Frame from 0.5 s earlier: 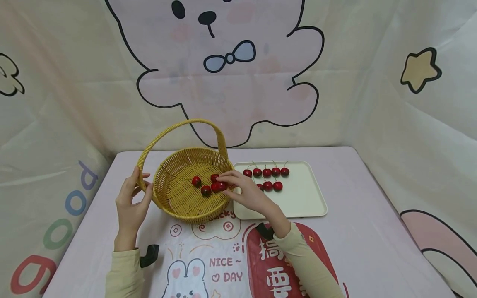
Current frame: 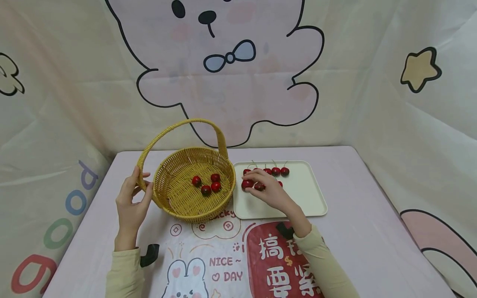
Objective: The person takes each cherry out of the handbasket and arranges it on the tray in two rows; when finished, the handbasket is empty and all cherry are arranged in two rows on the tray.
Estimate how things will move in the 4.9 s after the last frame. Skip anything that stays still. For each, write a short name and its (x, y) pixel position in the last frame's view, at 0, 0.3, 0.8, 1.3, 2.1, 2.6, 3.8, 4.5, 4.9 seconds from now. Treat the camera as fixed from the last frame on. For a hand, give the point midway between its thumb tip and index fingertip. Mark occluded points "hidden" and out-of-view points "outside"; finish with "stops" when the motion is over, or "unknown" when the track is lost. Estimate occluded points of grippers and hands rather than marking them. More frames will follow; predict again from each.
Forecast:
red cherry: (248, 183) (263, 181) (282, 181) (288, 184) stops
right hand: (247, 185) (263, 183) (283, 182) (290, 184) (290, 186) (290, 184) (244, 175) (204, 179) (196, 180)

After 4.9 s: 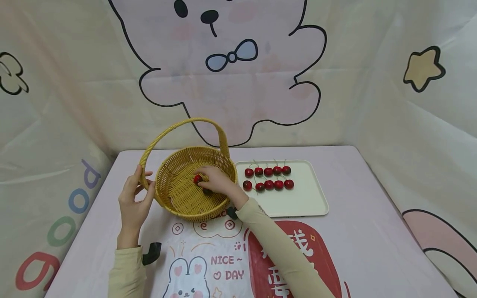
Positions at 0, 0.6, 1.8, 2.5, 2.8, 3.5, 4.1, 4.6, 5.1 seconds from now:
red cherry: (198, 180) (198, 180) (196, 176) (213, 175) (226, 175) (267, 169) (292, 168) stops
right hand: (197, 179) (198, 181) (197, 177) (215, 177) (229, 175) (270, 170) (296, 169) (302, 170) (300, 170)

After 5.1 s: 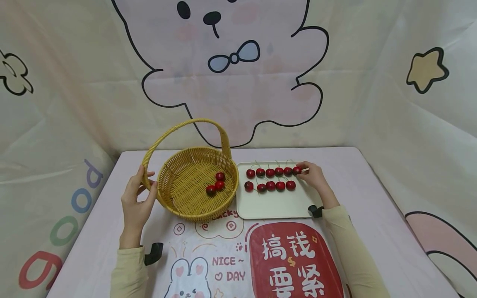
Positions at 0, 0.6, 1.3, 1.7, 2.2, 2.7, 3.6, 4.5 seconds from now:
right hand: (302, 171) (304, 170) (304, 171) (305, 168) (293, 163) (264, 166) (221, 175) (217, 177)

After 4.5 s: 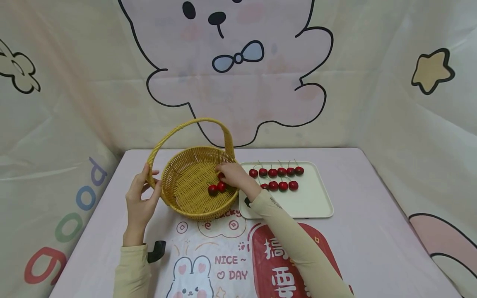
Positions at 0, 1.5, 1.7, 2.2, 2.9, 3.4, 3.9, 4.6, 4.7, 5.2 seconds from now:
red cherry: (221, 175) (216, 168) (218, 169) (230, 169) (266, 169) (292, 172) (310, 173) stops
right hand: (220, 176) (216, 169) (216, 170) (229, 170) (268, 171) (295, 173) (313, 173) (315, 169) stops

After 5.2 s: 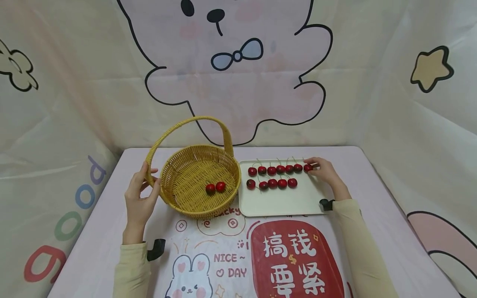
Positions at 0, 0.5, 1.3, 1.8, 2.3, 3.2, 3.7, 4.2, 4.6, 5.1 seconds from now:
dark red cherry: (210, 190) (210, 190) (210, 190) (210, 190) (210, 190) (210, 190) (211, 189) (210, 190) (208, 189) (203, 184)
right hand: (311, 167) (313, 166) (293, 161) (262, 169) (234, 177) (208, 184) (208, 187) (209, 190) (207, 191) (202, 186)

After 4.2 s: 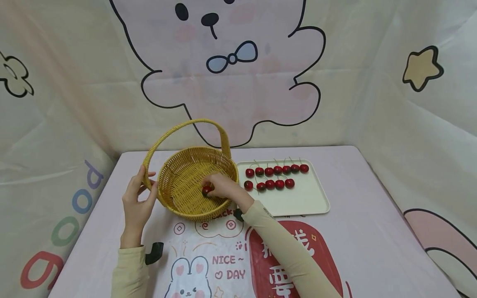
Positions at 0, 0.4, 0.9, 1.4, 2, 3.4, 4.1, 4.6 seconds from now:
dark red cherry: (207, 191) (205, 190) (199, 185) (199, 180) (213, 179) (285, 173) (302, 175) (300, 180)
right hand: (206, 192) (204, 192) (199, 188) (201, 182) (216, 181) (289, 175) (306, 177) (304, 181)

